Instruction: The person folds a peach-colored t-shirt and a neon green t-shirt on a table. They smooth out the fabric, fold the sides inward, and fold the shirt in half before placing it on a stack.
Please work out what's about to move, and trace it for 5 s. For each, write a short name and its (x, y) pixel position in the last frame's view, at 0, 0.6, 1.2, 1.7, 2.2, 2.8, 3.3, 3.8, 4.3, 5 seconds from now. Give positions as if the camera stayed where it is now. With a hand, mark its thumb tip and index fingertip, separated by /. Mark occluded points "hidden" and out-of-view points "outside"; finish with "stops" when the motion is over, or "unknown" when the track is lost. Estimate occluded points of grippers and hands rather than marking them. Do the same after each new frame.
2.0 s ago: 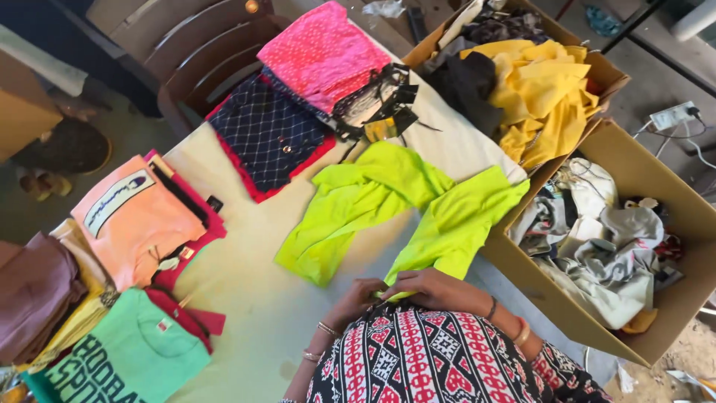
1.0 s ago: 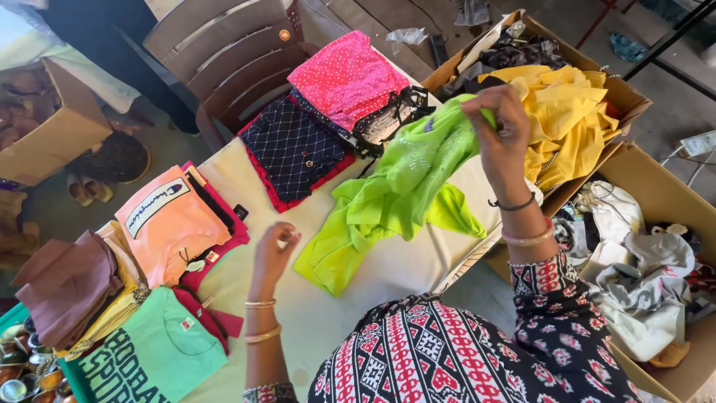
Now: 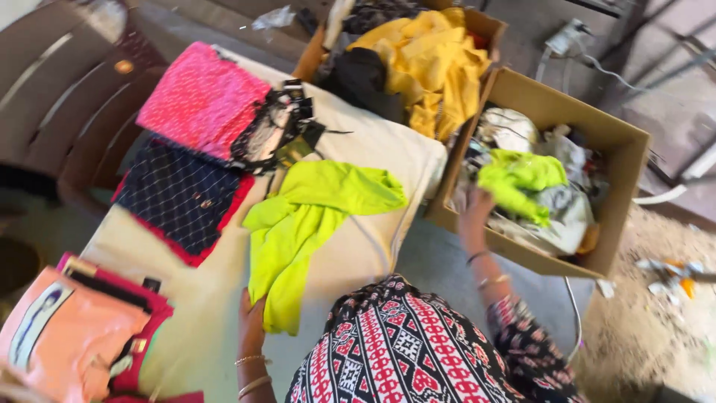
neon green t-shirt: (308, 218) (305, 251) (295, 251) (247, 294) (183, 243) (269, 249) (272, 249) (270, 306) (276, 320) (294, 272)
left hand: (265, 297)/(262, 287) (291, 316)/(269, 304) (228, 338)/(224, 335) (254, 233)/(241, 218) (95, 327)/(69, 340) (285, 356)/(263, 345) (260, 353)/(244, 349) outside outside (232, 321)/(221, 332)
right hand: (458, 194)/(467, 185) (372, 210)/(363, 197) (376, 150)/(371, 145) (264, 239)/(250, 212) (308, 174)/(286, 162) (365, 210)/(360, 183) (361, 185)/(357, 179) (377, 187)/(373, 189) (339, 171)/(335, 173) (314, 208)/(309, 198)

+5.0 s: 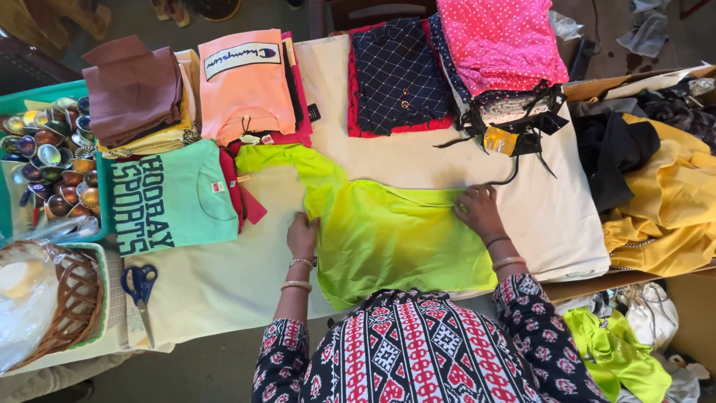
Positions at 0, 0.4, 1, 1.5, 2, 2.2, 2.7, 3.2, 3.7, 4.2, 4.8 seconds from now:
neon green t-shirt: (394, 237) (392, 223) (396, 226) (398, 232) (397, 231) (396, 228) (389, 224) (385, 221) (386, 224) (392, 226) (391, 227)
left hand: (317, 218)/(303, 217) (297, 199)/(288, 201) (337, 281)/(325, 281) (314, 273)/(314, 272) (304, 215)/(292, 213) (316, 189)/(305, 189) (294, 184)/(289, 185) (355, 222)/(340, 197) (339, 230)/(318, 206) (294, 233)/(285, 223) (300, 178)/(293, 179)
right hand: (455, 209)/(459, 199) (470, 149)/(475, 139) (477, 253)/(492, 245) (504, 233)/(514, 228) (478, 193)/(489, 176) (460, 173)/(476, 150) (473, 160)/(479, 153) (375, 222)/(374, 194) (432, 209)/(444, 183) (490, 189)/(492, 175) (455, 169)/(454, 161)

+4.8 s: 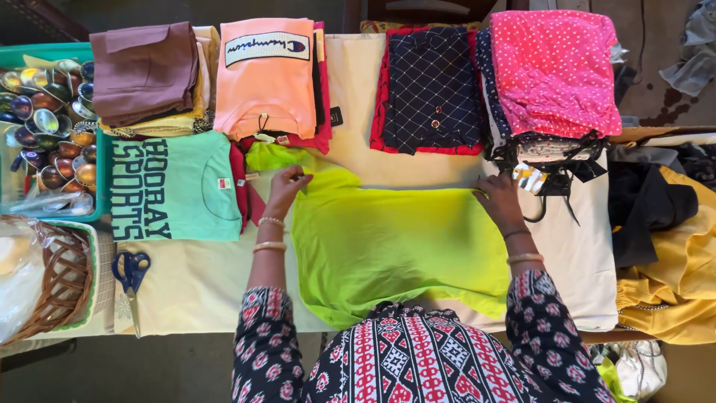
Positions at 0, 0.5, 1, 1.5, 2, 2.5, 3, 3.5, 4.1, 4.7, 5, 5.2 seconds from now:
neon green t-shirt: (398, 244) (399, 256) (398, 260) (396, 259) (395, 258) (395, 259) (400, 257) (382, 241) (386, 234) stops
left hand: (311, 179)/(304, 179) (309, 267)/(306, 259) (310, 269)/(305, 270) (307, 283)/(308, 271) (309, 221)/(299, 226) (306, 224)/(292, 215) (302, 224)/(296, 221) (278, 216)/(271, 213) (347, 209)/(338, 184) (318, 243)/(298, 225) (303, 270)/(294, 260) (313, 276)/(314, 270)
right hand: (473, 195)/(473, 187) (486, 243)/(482, 237) (484, 237)/(486, 233) (486, 217)/(489, 212) (490, 215)/(493, 211) (488, 214)/(494, 199) (488, 215)/(496, 213) (485, 197)/(484, 188) (394, 207)/(394, 188) (470, 201)/(485, 180) (405, 232)/(404, 217) (365, 247)/(361, 228)

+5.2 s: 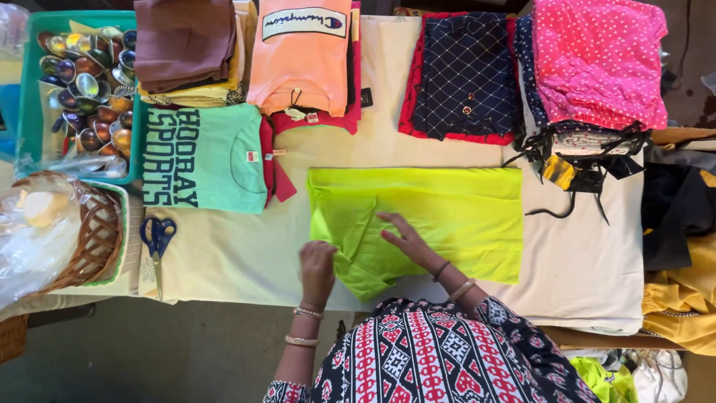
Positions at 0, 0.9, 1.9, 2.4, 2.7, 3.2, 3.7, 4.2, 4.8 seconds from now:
left hand: (331, 257)/(333, 251) (315, 217)/(311, 218) (332, 218)/(328, 197) (326, 196)/(324, 187) (323, 192)/(322, 185) (331, 179)/(328, 169) (318, 180)/(317, 176) (313, 183)/(309, 177) (382, 215)/(356, 183)
right hand: (384, 233)/(381, 215) (412, 242)/(408, 232) (450, 207)/(460, 213) (468, 199)/(474, 192) (467, 190)/(476, 187) (475, 194)/(488, 186) (388, 218)/(378, 208) (375, 234)/(376, 221) (461, 194)/(484, 177)

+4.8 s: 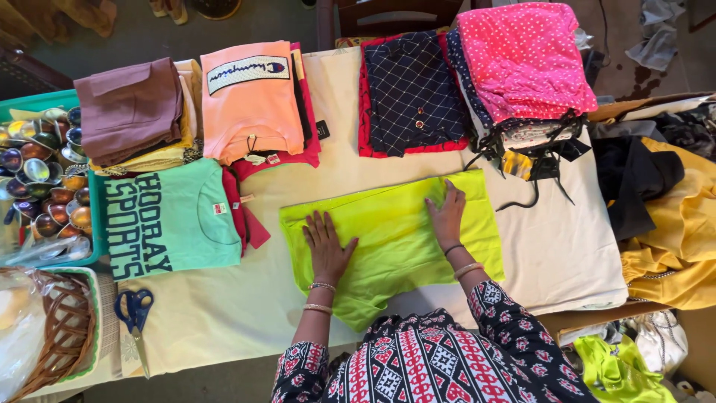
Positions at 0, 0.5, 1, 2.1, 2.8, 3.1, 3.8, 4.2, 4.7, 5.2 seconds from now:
neon green t-shirt: (390, 238) (392, 237) (394, 237) (397, 240) (394, 240) (390, 239) (390, 238) (395, 236) (397, 237) (398, 225)
left hand: (357, 237)/(324, 212) (348, 236)/(327, 219) (301, 221)/(295, 218) (301, 228)/(298, 222) (332, 227)/(324, 209) (346, 228)/(321, 207) (336, 228)/(310, 209) (330, 295)/(300, 285) (345, 318)/(347, 302) (325, 262)/(320, 256)
right hand: (428, 200)/(445, 180) (432, 196)/(441, 178) (435, 193)/(437, 177) (343, 254)/(344, 241) (347, 236)/(344, 224) (386, 224)/(390, 194) (475, 209)/(492, 186) (490, 266)/(514, 249) (497, 274)/(493, 256) (490, 205)/(497, 204)

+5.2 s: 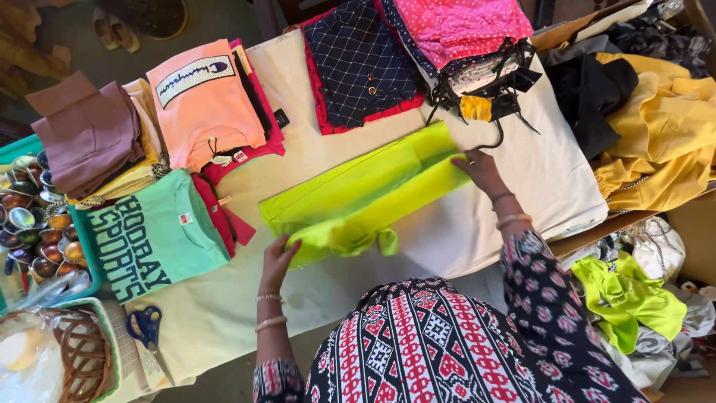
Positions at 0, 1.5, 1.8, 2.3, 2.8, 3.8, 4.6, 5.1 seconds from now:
left hand: (302, 247)/(297, 242) (296, 258)/(287, 249) (295, 265)/(283, 251) (291, 274)/(294, 265) (329, 265)/(322, 261) (307, 273)/(293, 269) (306, 274)/(291, 259) (305, 274)/(290, 259)
right hand: (452, 164)/(461, 161) (415, 168)/(417, 152) (471, 184)/(478, 170) (469, 180)/(474, 174) (423, 206)/(437, 204) (346, 147)/(338, 137) (337, 158)/(322, 135) (339, 141)/(330, 137)

